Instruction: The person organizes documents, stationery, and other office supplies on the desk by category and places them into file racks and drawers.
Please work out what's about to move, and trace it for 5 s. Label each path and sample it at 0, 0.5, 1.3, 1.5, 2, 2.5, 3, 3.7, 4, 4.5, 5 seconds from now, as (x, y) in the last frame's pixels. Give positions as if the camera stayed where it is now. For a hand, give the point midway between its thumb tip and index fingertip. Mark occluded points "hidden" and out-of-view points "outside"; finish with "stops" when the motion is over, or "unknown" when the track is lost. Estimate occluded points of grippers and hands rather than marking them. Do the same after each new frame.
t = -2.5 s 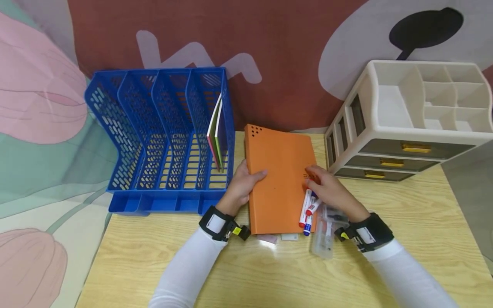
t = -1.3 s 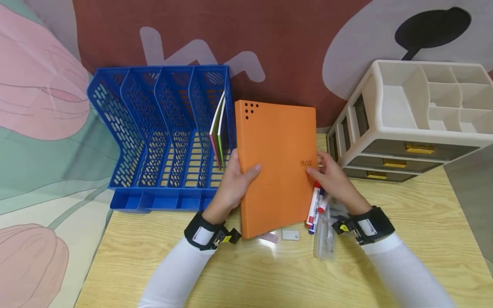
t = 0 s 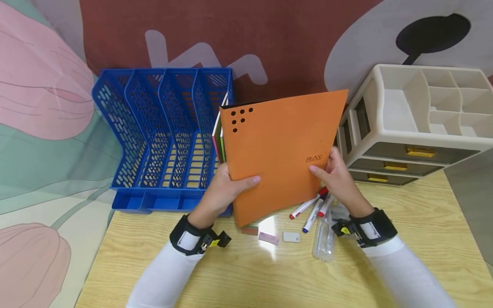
orange folder: (280, 154) (276, 154) (256, 145) (235, 136) (204, 136) (164, 141) (138, 152) (116, 153) (105, 147) (105, 137) (119, 121)
left hand: (260, 171) (255, 171) (229, 164) (213, 159) (187, 160) (156, 167) (132, 175) (109, 178) (101, 175) (105, 169) (122, 155)
right hand: (316, 157) (314, 155) (318, 169) (322, 169) (332, 174) (336, 175) (332, 183) (330, 191) (329, 192) (330, 193) (331, 198)

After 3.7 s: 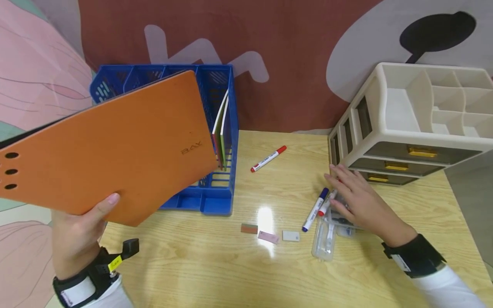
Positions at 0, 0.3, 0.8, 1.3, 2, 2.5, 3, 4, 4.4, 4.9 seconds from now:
orange folder: (114, 151) (104, 144) (103, 134) (117, 118) (132, 99) (144, 93) (161, 107) (177, 116) stops
left hand: (107, 176) (99, 173) (104, 166) (121, 153) (144, 134) (159, 130) (173, 141) (189, 154) (193, 156) (185, 156)
right hand: (331, 190) (330, 192) (330, 193) (332, 197) (335, 209) (337, 208) (338, 208) (346, 205) (347, 206) (353, 206)

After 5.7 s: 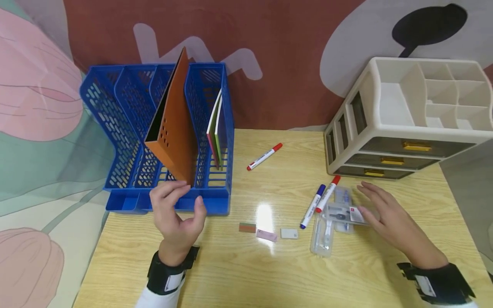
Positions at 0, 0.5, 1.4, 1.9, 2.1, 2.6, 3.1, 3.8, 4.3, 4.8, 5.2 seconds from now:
blue marker: (313, 206) (313, 206) (313, 206) (316, 195) (313, 193) (301, 192) (287, 185) (276, 179) (274, 187) stops
red marker: (327, 194) (327, 194) (327, 194) (326, 190) (322, 191) (309, 188) (295, 182) (286, 175) stops
long clear plastic case: (322, 235) (322, 235) (322, 235) (324, 235) (323, 235) (314, 233) (301, 226) (294, 221) stops
clear case with white label: (345, 214) (345, 214) (344, 214) (344, 212) (342, 212) (332, 209) (315, 201) (307, 193) (312, 195) stops
small clear bluish box: (343, 210) (343, 210) (343, 210) (343, 207) (341, 207) (330, 206) (315, 198) (305, 191) stops
left hand: (194, 192) (244, 202) (310, 237) (328, 238) (325, 235) (316, 232) (302, 222) (292, 210) (283, 201) (272, 203) (267, 209)
right hand: (360, 198) (354, 211) (349, 215) (346, 215) (343, 214) (333, 212) (319, 204) (312, 196) (336, 192) (373, 179) (394, 172)

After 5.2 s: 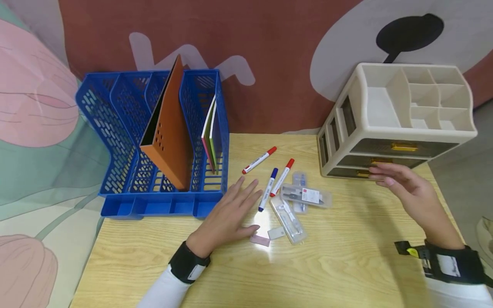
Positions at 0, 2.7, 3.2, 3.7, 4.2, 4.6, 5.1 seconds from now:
translucent drawer with gold handle: (404, 148) hidden hidden (419, 175) stops
left hand: (262, 211) (249, 229) (249, 228) (248, 226) (250, 220) (255, 214) (260, 205)

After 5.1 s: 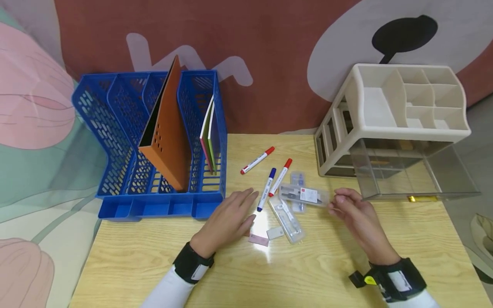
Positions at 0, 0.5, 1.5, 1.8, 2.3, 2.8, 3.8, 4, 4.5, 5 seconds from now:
blue marker: (267, 189) (267, 189) (269, 182) (267, 184) (266, 179) (268, 185) (292, 188) (302, 187) (351, 172) (387, 157)
left hand: (259, 205) (264, 199) (269, 195) (261, 196) (257, 190) (262, 188) (271, 186) (268, 187) (259, 193) (254, 200)
right hand: (339, 196) (321, 184) (308, 178) (305, 179) (289, 177) (280, 185) (303, 193) (313, 193) (364, 178) (405, 160)

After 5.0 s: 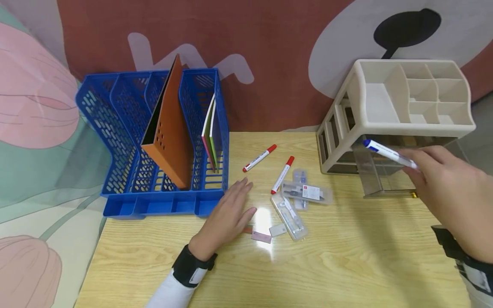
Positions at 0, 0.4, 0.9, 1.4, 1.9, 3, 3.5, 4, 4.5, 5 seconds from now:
blue marker: (390, 154) (396, 151) (387, 153) (379, 162) (370, 166) (360, 165) stops
left hand: (256, 198) (258, 209) (256, 216) (255, 217) (255, 216) (248, 217) (250, 219) (253, 218) (254, 214) (259, 215)
right hand: (407, 157) (412, 159) (398, 162) (382, 163) (375, 163) (350, 179) (314, 186) (294, 180) (286, 174) (283, 172)

